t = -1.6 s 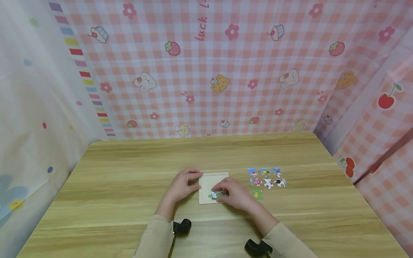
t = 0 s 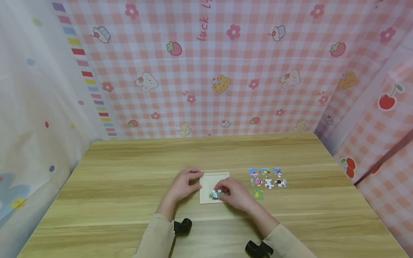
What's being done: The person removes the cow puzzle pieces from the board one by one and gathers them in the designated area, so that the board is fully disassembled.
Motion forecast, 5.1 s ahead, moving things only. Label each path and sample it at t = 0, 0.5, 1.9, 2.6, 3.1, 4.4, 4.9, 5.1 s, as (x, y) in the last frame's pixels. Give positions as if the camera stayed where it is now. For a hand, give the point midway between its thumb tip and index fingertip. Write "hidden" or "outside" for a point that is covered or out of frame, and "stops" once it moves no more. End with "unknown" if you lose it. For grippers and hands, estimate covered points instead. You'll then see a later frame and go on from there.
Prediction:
green puzzle piece with cow's front legs: (215, 195) (215, 195) (236, 192) (257, 193) (266, 194) (271, 195) stops
right hand: (215, 191) (216, 189) (235, 187) (256, 186) (264, 188) (263, 183) (238, 187) (232, 188)

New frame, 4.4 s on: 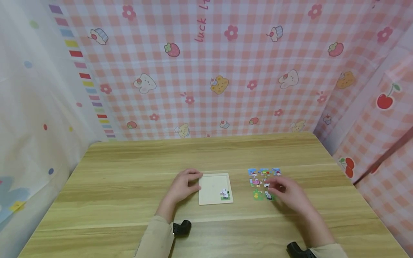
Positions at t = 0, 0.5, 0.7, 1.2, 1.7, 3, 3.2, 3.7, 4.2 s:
right hand: (262, 184) (238, 188) (231, 189) (222, 190) (220, 193) (221, 192) (221, 192) (222, 188) (225, 186)

